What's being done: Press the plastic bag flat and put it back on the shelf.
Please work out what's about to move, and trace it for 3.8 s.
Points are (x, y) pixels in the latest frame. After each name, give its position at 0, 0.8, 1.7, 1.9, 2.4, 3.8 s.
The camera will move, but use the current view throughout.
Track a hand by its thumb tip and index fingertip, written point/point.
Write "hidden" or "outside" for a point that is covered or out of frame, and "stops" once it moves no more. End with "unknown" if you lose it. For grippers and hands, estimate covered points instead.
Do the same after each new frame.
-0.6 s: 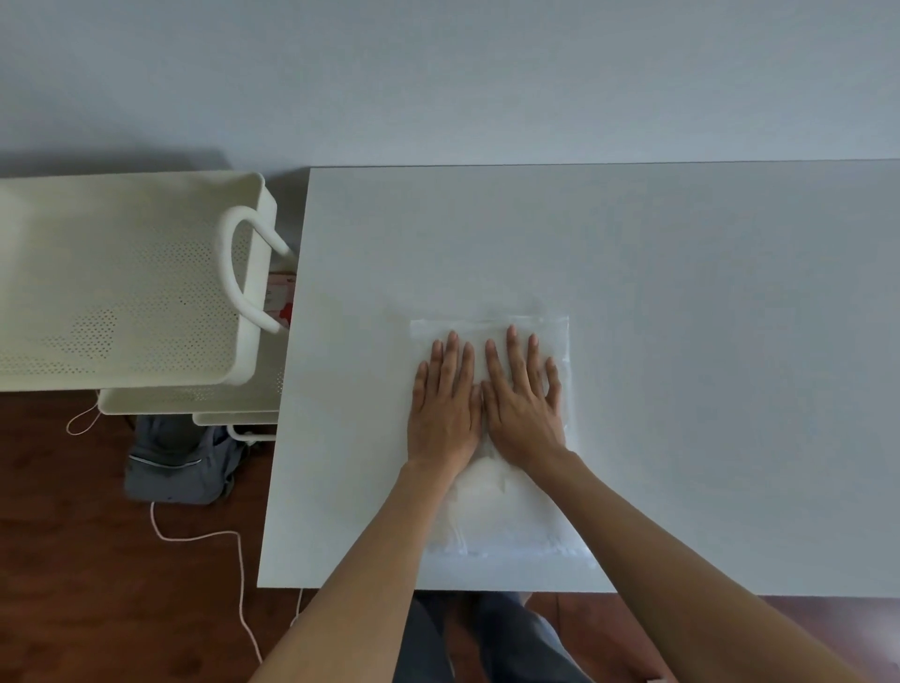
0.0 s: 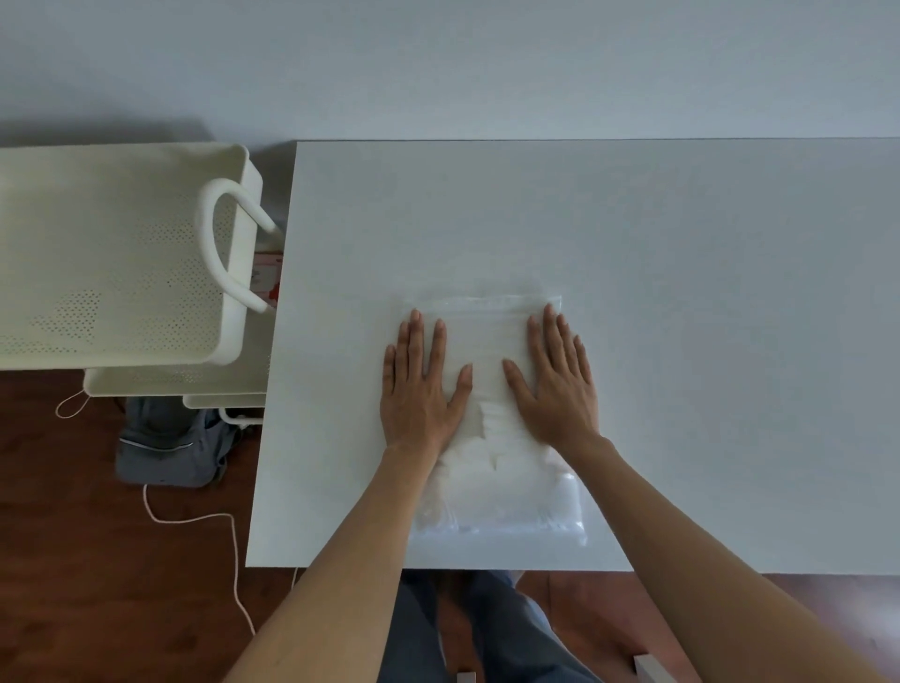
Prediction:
clear plastic bag with white contents: (491, 418) (496, 431) (451, 328) (414, 264) (239, 139) (118, 274)
left hand: (462, 369)/(431, 324) (458, 437)/(416, 397) (431, 345)/(371, 294) (393, 277)/(331, 222) (201, 143)/(158, 77) (99, 283)/(79, 249)
right hand: (514, 365)/(540, 317) (548, 443)/(571, 390) (487, 351)/(512, 275) (451, 291)/(485, 203) (268, 165)/(323, 76) (124, 294)/(171, 250)

